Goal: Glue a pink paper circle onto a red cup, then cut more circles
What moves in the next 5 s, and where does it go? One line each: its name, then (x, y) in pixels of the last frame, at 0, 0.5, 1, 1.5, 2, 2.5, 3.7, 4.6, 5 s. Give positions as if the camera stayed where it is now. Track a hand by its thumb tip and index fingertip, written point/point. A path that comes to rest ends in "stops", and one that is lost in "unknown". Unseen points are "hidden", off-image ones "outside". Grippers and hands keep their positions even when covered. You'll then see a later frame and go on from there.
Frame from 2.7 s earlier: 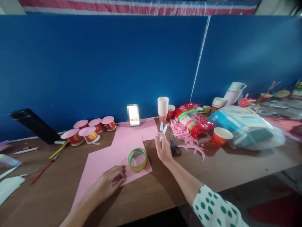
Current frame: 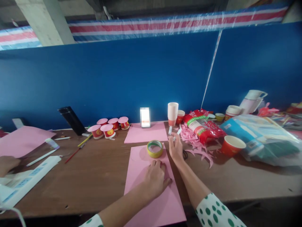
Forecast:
white pen: (177, 134) (174, 134) (168, 136) (165, 136) (164, 136) (165, 136) (171, 136) stops
right hand: (171, 137)/(171, 133) (168, 138)/(168, 135) (159, 144)/(163, 136) (153, 152)/(159, 137) (154, 152)/(159, 137) (155, 152)/(159, 137) (164, 140)/(167, 133) (164, 139)/(167, 133) (169, 139)/(169, 133)

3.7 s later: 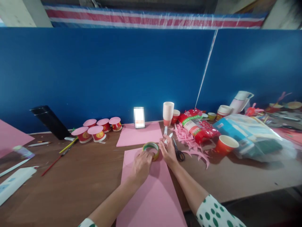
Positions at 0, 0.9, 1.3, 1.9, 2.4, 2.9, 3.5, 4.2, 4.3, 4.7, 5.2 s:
white pen: (168, 138) (169, 138) (170, 139) (137, 145) (134, 150) (134, 150) (134, 147) (140, 140) (140, 140) (145, 137) (154, 136)
left hand: (151, 158)/(153, 159) (156, 160)/(159, 152) (158, 162)/(161, 155) (159, 164)/(161, 156) (159, 165)/(162, 159) (159, 165)/(161, 159) (159, 165)/(160, 155) stops
right hand: (161, 142)/(164, 135) (161, 142)/(164, 135) (167, 141)/(166, 135) (137, 142)/(139, 145) (130, 154)/(134, 152) (131, 155)/(135, 153) (129, 148)/(135, 147) (136, 138)/(142, 141) (137, 137)/(143, 140) (143, 133)/(146, 138) (153, 133)/(155, 138)

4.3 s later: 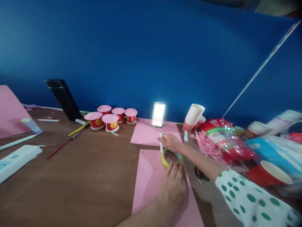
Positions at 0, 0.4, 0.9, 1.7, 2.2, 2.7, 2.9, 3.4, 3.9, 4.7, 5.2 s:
white pen: (161, 143) (167, 139) (179, 141) (198, 164) (211, 169) (211, 173) (212, 173) (195, 187) (169, 186) (170, 182) (176, 183)
left hand: (185, 181)/(185, 167) (184, 182)/(186, 167) (186, 182)/(186, 168) (184, 181)/(190, 168) (185, 174)/(187, 158) (181, 171)/(182, 155) (179, 171)/(183, 154) (179, 173)/(183, 155) (178, 172)/(182, 155) (177, 171)/(181, 156) (179, 174)/(182, 155)
right hand: (158, 138)/(163, 143) (165, 135)/(168, 141) (178, 138)/(180, 144) (201, 161)/(197, 167) (218, 170)/(210, 169) (218, 173)/(210, 173) (218, 173)/(210, 173) (199, 192)/(193, 185) (170, 190)/(167, 183) (171, 183)/(168, 179) (180, 187)/(173, 180)

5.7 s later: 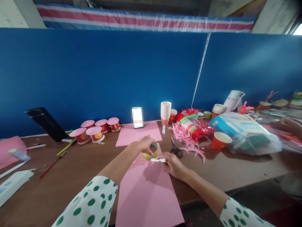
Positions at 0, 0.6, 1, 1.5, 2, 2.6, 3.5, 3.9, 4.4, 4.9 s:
yellow tape roll: (151, 151) (151, 151) (151, 151) (151, 151) (151, 151) (151, 151) (150, 150) (152, 146) (168, 133) (176, 134)
white pen: (159, 160) (165, 154) (167, 151) (167, 149) (167, 150) (170, 152) (181, 143) (183, 139) (192, 136) (191, 135)
left hand: (153, 158)/(156, 146) (152, 156)/(155, 146) (152, 155)/(155, 146) (153, 156)/(156, 147) (153, 156)/(156, 147) (153, 156)/(156, 146) (152, 156)/(156, 146) (154, 151)/(157, 139) (172, 138)/(171, 124) (181, 136)/(176, 123)
right hand: (161, 162)/(156, 159) (167, 153)/(165, 154) (168, 150)/(166, 151) (169, 149)/(166, 149) (168, 150)/(165, 150) (172, 146)/(170, 151) (180, 143)/(177, 142) (183, 143)/(181, 137) (192, 141)/(193, 134) (190, 139)/(192, 133)

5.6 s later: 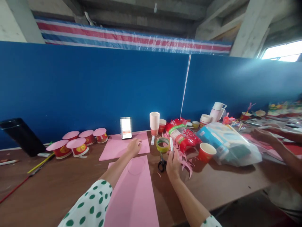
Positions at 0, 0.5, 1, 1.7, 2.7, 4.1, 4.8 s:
white pen: (171, 145) (177, 145) (182, 148) (173, 151) (134, 162) (127, 161) (129, 163)
left hand: (141, 142)/(142, 141) (120, 144)/(121, 147) (112, 157)/(114, 154) (112, 159)/(114, 158) (124, 166)/(126, 159) (116, 158)/(119, 158) (119, 160)/(123, 161)
right hand: (172, 151)/(171, 147) (176, 151)/(172, 154) (178, 153)/(179, 151) (169, 153)/(174, 154) (130, 162)/(129, 161) (131, 162)/(130, 164) (132, 164)/(130, 166)

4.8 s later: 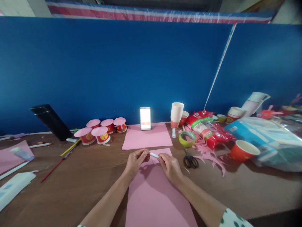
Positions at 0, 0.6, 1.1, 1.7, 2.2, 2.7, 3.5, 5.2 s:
pink paper sheet with traced circles: (155, 187) (155, 187) (154, 189) (139, 195) (142, 197) (139, 172) (143, 163) (149, 146)
white pen: (154, 155) (190, 150) (202, 156) (207, 158) stops
black-handled scissors: (190, 160) (190, 160) (190, 160) (193, 175) (195, 172) (191, 140) (174, 141) (183, 138)
left hand: (147, 152)/(149, 153) (145, 152)/(147, 150) (174, 199)/(174, 180) (148, 216)/(150, 200) (126, 197)/(122, 178) (122, 154)/(124, 153) (132, 150)/(132, 153) (133, 147)/(134, 146)
right hand: (160, 158)/(157, 159) (194, 154)/(192, 151) (195, 163)/(191, 159) (201, 180)/(198, 179) (206, 178)/(196, 170) (190, 144)/(187, 135) (171, 143)/(170, 137) (179, 136)/(182, 132)

